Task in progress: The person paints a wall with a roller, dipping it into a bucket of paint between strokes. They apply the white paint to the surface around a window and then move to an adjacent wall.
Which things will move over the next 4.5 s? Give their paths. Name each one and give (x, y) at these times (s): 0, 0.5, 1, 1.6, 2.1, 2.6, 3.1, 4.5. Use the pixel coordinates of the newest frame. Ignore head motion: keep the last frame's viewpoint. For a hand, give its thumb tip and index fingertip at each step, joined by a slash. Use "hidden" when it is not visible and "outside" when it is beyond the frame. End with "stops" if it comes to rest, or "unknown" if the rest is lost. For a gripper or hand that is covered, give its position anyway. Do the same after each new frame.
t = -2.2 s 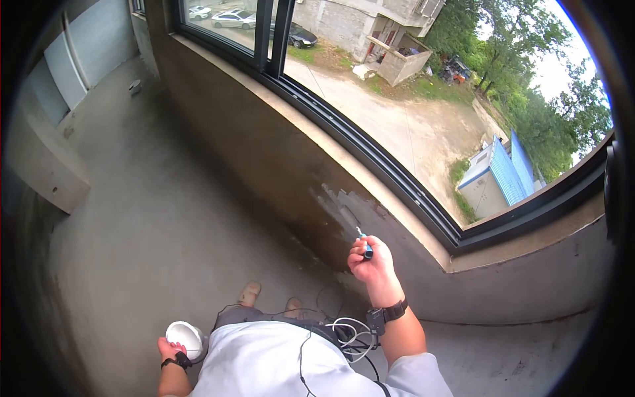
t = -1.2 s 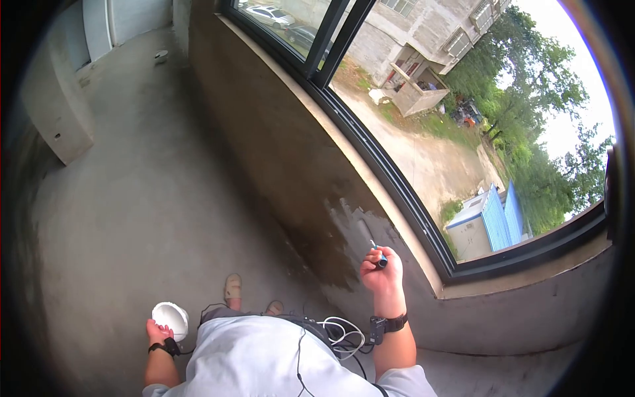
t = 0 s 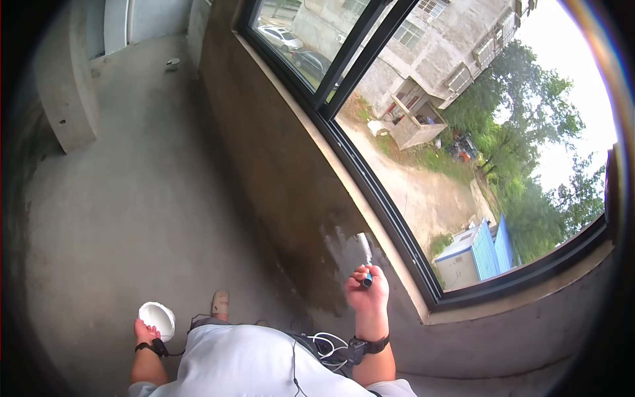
small paint roller with blue handle: (366, 258) (335, 257) (369, 263) (359, 260) (331, 255) (329, 262) (357, 268) (366, 278)
small white paint bucket: (157, 322) (159, 343) (161, 340) (160, 332) (163, 363) (163, 353) (157, 310) (154, 298)
left hand: (142, 319)/(147, 323) (144, 337)/(148, 340) (146, 333)/(150, 337) (146, 330)/(149, 333) (147, 358)/(152, 361) (145, 350)/(151, 353) (144, 305)/(149, 310) (143, 289)/(146, 294)
right hand: (370, 266)/(370, 268) (344, 261)/(346, 263) (375, 275)/(373, 276) (365, 266)/(363, 268) (340, 251)/(343, 253) (342, 262)/(344, 266) (361, 283)/(357, 285) (355, 296)/(354, 296)

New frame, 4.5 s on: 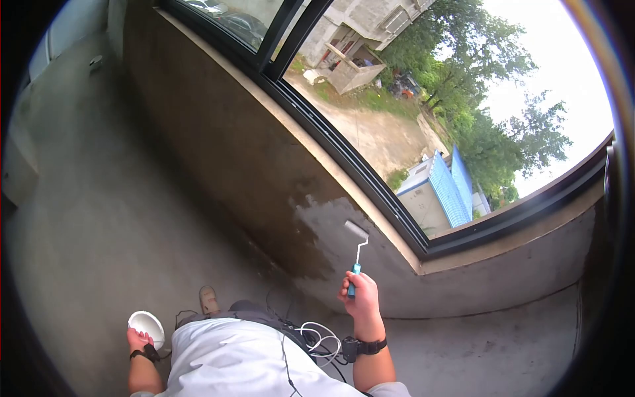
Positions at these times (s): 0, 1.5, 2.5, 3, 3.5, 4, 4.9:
small paint roller with blue handle: (358, 253) (321, 205) (370, 254) (328, 210) (326, 208) (371, 260) (331, 215)
small white paint bucket: (147, 331) (150, 348) (146, 317) (144, 335) (150, 348) (147, 320) (148, 339)
left hand: (133, 327)/(139, 330) (135, 345)/(141, 347) (131, 315)/(135, 318) (130, 333)/(135, 335) (135, 346)/(141, 348) (132, 317)/(137, 320) (134, 334)/(138, 336)
right hand: (353, 275)/(351, 275) (316, 240)/(316, 239) (358, 285)/(361, 293) (322, 244)/(326, 251) (319, 243)/(324, 251) (359, 289)/(361, 297) (328, 241)/(323, 247)

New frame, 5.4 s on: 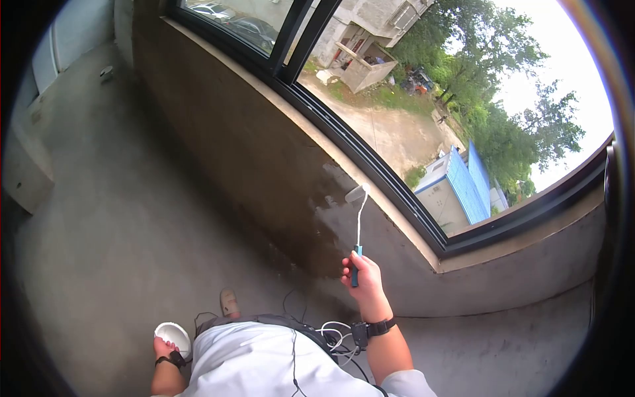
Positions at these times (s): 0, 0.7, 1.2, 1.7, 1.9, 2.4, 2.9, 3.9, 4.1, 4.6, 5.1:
small paint roller with blue handle: (359, 228) (353, 288) (315, 287) (307, 273) (305, 273) (324, 279) (337, 292) (312, 274) (305, 267) (297, 271) (306, 279)
small white paint bucket: (173, 340) (220, 299) (270, 289) (264, 292) (256, 293) (250, 300) (262, 301) (251, 300) stops
left hand: (160, 337)/(164, 340) (219, 297)/(219, 300) (272, 288)/(271, 290) (270, 290)/(271, 292) (262, 289)/(263, 290) (247, 289)/(248, 291) (257, 292)/(257, 293) (247, 287)/(249, 289) (244, 288)/(246, 290) (247, 289)/(249, 291) (252, 286)/(253, 288)
right hand: (357, 254)/(354, 258) (352, 311)/(352, 315) (303, 302)/(302, 305) (298, 289)/(298, 292) (299, 289)/(299, 291) (320, 298)/(320, 299) (334, 304)/(334, 308) (311, 284)/(312, 289) (306, 278)/(306, 283) (293, 285)/(296, 288) (302, 292)/(303, 296)

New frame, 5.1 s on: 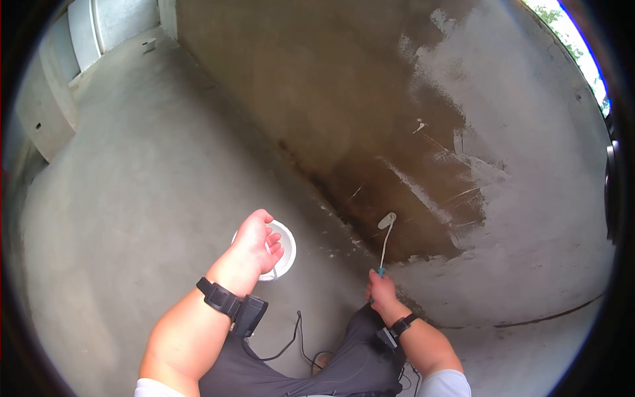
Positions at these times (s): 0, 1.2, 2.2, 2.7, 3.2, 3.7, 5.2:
small paint roller with blue handle: (385, 243) (365, 222) (432, 261) (409, 262) (394, 270) (405, 260) (385, 272)
small white paint bucket: (268, 248) (310, 248) (339, 254) (335, 253) (337, 258) stops
left hand: (272, 218)/(275, 229) (316, 222)/(312, 233) (349, 236)/(343, 245) (344, 234)/(339, 243) (348, 239)/(342, 247) (349, 241)/(343, 250) (343, 240)/(336, 250)
right hand: (373, 270)/(374, 278) (357, 245)/(357, 255) (405, 275)/(401, 287) (381, 275)/(381, 287) (371, 282)/(373, 292) (378, 276)/(380, 286) (363, 283)/(360, 289)

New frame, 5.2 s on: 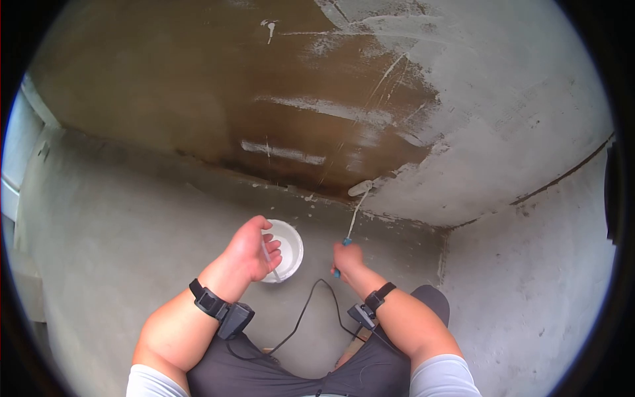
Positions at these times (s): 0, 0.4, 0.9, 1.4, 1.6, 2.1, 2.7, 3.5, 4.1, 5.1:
small paint roller with blue handle: (354, 218) (319, 201) (318, 199) (330, 219) (322, 239) (310, 274) (298, 271) (286, 268) (294, 268) (282, 265)
small white paint bucket: (276, 250) (248, 249) (270, 253) (282, 251) (280, 249) (281, 258) (281, 261) (276, 261) stops
left hand: (271, 224)/(275, 236) (252, 222)/(256, 235) (265, 225)/(269, 235) (280, 227)/(281, 238) (279, 229)/(279, 238) (288, 243)/(286, 252) (286, 248)/(284, 258) (281, 247)/(281, 257) (276, 240)/(274, 248) (275, 241)/(274, 251)
right hand: (338, 243)/(339, 252) (316, 235)/(318, 246) (323, 235)/(331, 240) (352, 251)/(356, 251) (365, 265)/(367, 260) (355, 286)/(353, 286) (331, 288)/(327, 287) (313, 282)/(310, 281) (331, 277)/(326, 273) (310, 278)/(307, 277)

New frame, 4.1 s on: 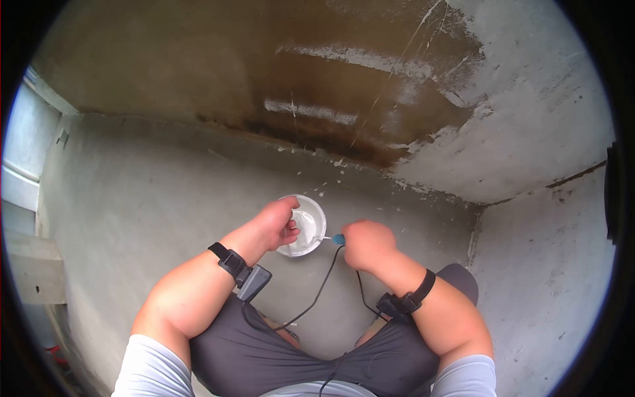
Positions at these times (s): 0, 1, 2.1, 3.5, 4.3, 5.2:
small paint roller with blue handle: (319, 236) (306, 233) (323, 218) (320, 207) (323, 224) (325, 221)
right hand: (359, 248)/(355, 244) (336, 249)/(333, 247) (359, 243)/(358, 236) (359, 239)/(358, 233) (358, 251)/(354, 246) (363, 256)/(360, 251)

